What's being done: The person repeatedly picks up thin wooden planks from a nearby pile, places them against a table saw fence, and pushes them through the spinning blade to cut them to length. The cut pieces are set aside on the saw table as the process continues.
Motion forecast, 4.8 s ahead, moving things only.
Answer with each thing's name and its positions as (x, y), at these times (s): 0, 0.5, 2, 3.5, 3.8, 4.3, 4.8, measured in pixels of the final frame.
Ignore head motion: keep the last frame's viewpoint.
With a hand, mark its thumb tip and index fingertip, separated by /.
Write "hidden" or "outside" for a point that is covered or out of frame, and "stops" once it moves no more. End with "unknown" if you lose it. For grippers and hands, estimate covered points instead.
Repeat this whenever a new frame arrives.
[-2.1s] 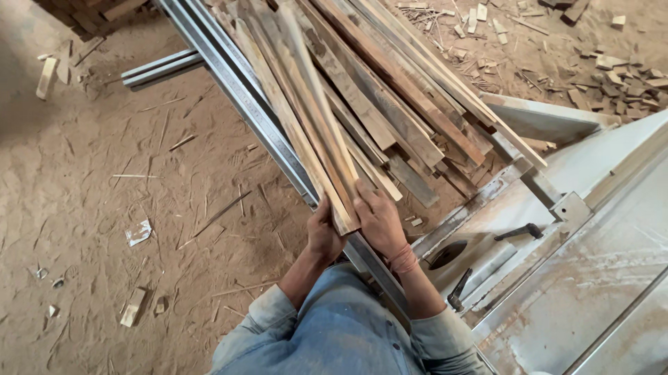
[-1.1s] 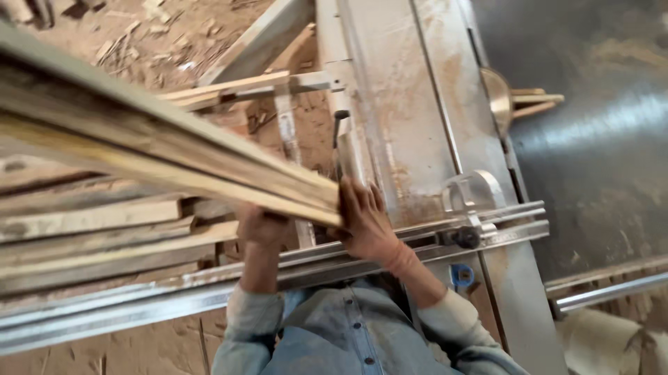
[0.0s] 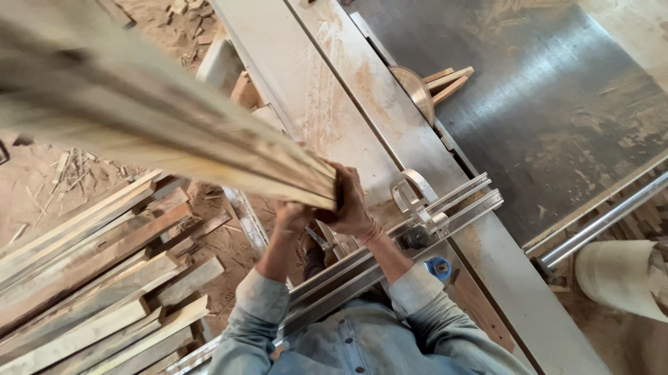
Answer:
bundle of pale wooden planks: (177, 130) (217, 241) (391, 209) (393, 216) (393, 217) (393, 214) (395, 219)
curved metal flip stop: (415, 193) (415, 193) (432, 212) (429, 206) stops
sliding saw table with fence: (350, 120) (350, 120) (350, 120) (391, 89) (392, 98) (384, 104) (375, 115)
left hand: (304, 205)/(300, 161) (211, 246)/(190, 221) (389, 227)/(378, 201) (390, 236)/(377, 209) (387, 237)/(376, 211) (392, 232)/(380, 207) (393, 235)/(381, 207)
right hand: (306, 212)/(331, 160) (303, 213)/(287, 191) (455, 257)/(457, 228) (411, 205)/(412, 198) (412, 202)/(415, 200) (412, 194)/(415, 193) (413, 200)/(415, 196)

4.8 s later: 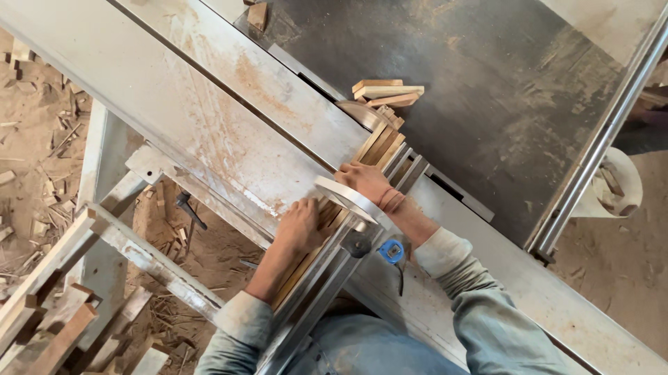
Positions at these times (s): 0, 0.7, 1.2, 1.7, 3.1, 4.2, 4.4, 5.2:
bundle of pale wooden planks: (329, 214) (307, 204) (251, 125) (219, 130) (420, 118) (406, 113) (410, 108) (410, 125)
curved metal flip stop: (353, 203) (366, 214) (345, 198) stops
left hand: (332, 230)/(312, 205) (321, 222)/(304, 185) (251, 170)/(222, 135) (350, 242)/(304, 114) (363, 204)/(348, 187) (360, 212)/(348, 195) (361, 212)/(347, 196) (360, 205)/(347, 190)
right hand: (339, 189)/(340, 183) (394, 254)/(384, 236) (352, 220)/(350, 195) (365, 129)/(400, 29) (450, 29)/(467, 24) unknown

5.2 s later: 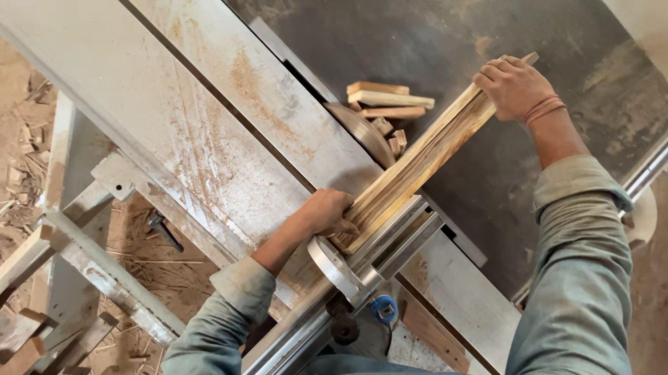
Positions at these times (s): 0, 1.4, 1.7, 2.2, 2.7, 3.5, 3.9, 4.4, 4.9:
bundle of pale wooden planks: (428, 154) (532, 167) (511, 133) (488, 99) (488, 99) (467, 96) (432, 123) (393, 181) (395, 181)
bundle of short cut pale slats: hidden (370, 205) (368, 205) (370, 209) (518, 208) hidden hidden hidden hidden
left hand: (357, 235)/(345, 213) (351, 232)/(337, 211) (352, 233)/(336, 208) (350, 217)/(354, 196) (329, 210)/(352, 208) (325, 218)/(345, 215) (323, 208)/(339, 204) (358, 209)/(346, 202) (359, 227)/(343, 207)
right hand: (493, 92)/(478, 77) (571, 137)/(562, 124) (544, 135)/(550, 110) (392, 194)/(410, 182) (552, 198)/(581, 197) (521, 36)/(585, 38) (476, 61)/(525, 49) (423, 124)/(473, 108) (435, 121)/(460, 113)

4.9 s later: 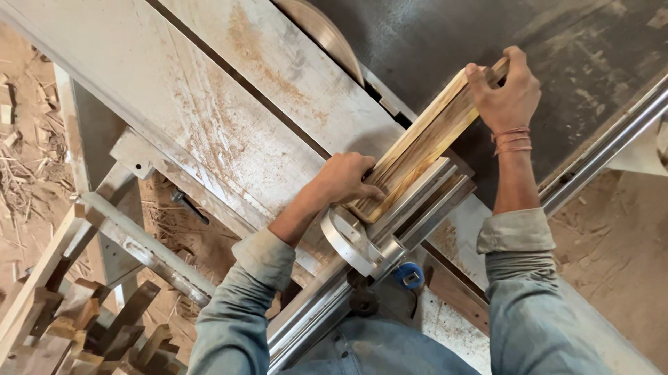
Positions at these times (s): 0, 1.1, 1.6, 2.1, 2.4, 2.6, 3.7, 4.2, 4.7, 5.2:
bundle of pale wooden planks: (423, 144) (425, 144) (422, 142) (399, 161) (399, 160) (400, 162) (389, 183) hidden hidden hidden
sliding saw table with fence: (261, 109) (261, 110) (255, 103) (240, 90) (240, 88) (242, 81) (231, 95) stops
left hand: (382, 197)/(365, 175) (385, 194)/(367, 172) (386, 191)/(370, 171) (385, 188)/(367, 168) (385, 185)/(367, 165) (386, 184)/(368, 164) (353, 181)/(369, 169) (340, 220)/(329, 190) (235, 319)/(228, 315) outside
right hand: (470, 68)/(504, 54) (499, 93)/(468, 65) (499, 89)/(472, 62) (576, 3)/outside unknown

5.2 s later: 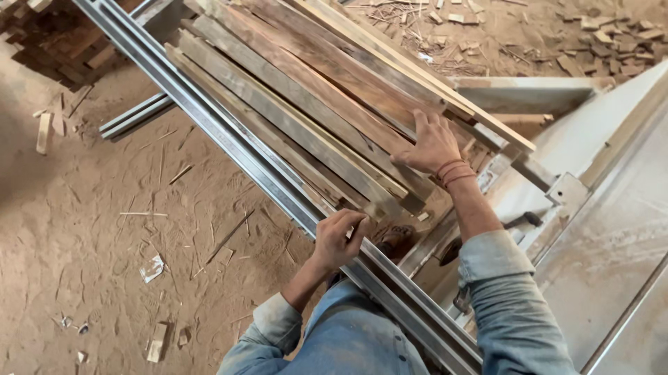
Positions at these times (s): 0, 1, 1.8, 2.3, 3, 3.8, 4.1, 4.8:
bundle of reddish wooden planks: (313, 89) (313, 112) (302, 126) (300, 136) (309, 145) (315, 138) (316, 139) (414, 238)
left hand: (367, 220)/(367, 217) (348, 176)/(339, 160) (346, 177)/(346, 169) (333, 181)/(307, 171) (350, 194)/(340, 176) (371, 203)/(377, 195) (377, 202)/(383, 198) (380, 223)/(410, 197)
right hand: (395, 158)/(420, 111) (384, 203)/(408, 162) (366, 184)/(370, 173) (352, 217)/(352, 195) (372, 251)/(395, 216) (374, 256)/(409, 225) (392, 251)/(411, 211) (512, 372)/(537, 337)

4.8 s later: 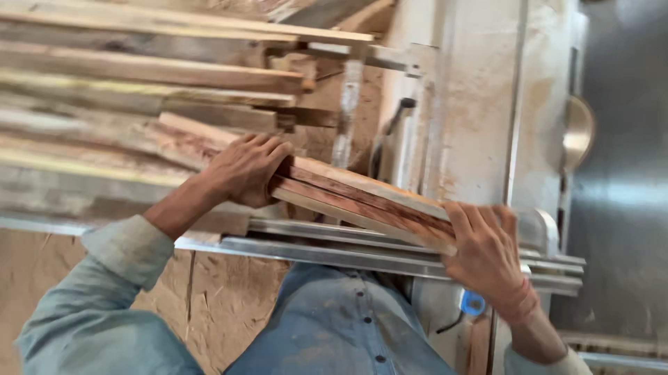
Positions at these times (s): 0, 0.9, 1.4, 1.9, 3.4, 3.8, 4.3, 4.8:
bundle of reddish wooden planks: (313, 185) (437, 188) (465, 228) (458, 233) (454, 235) (435, 232) (443, 234) (463, 158)
curved metal flip stop: (538, 229) (512, 277) (511, 268) (508, 251) (498, 257) stops
sliding saw table with fence: (501, 130) (501, 130) (501, 130) (501, 130) (501, 136) (510, 136) (507, 137) (541, 129)
left hand: (275, 192)/(285, 151) (423, 202)/(424, 172) (451, 249)/(442, 212) (438, 247)/(434, 219) (437, 245)/(440, 215) (380, 236)/(382, 209) (370, 235)/(381, 218) (412, 142)/(420, 132)
right hand: (444, 241)/(444, 202) (507, 324)/(527, 318) (505, 308)/(530, 294) (504, 275)/(525, 254) (479, 230)/(483, 232) (477, 233)/(482, 235) (511, 232)/(513, 229) (433, 178)/(475, 139)

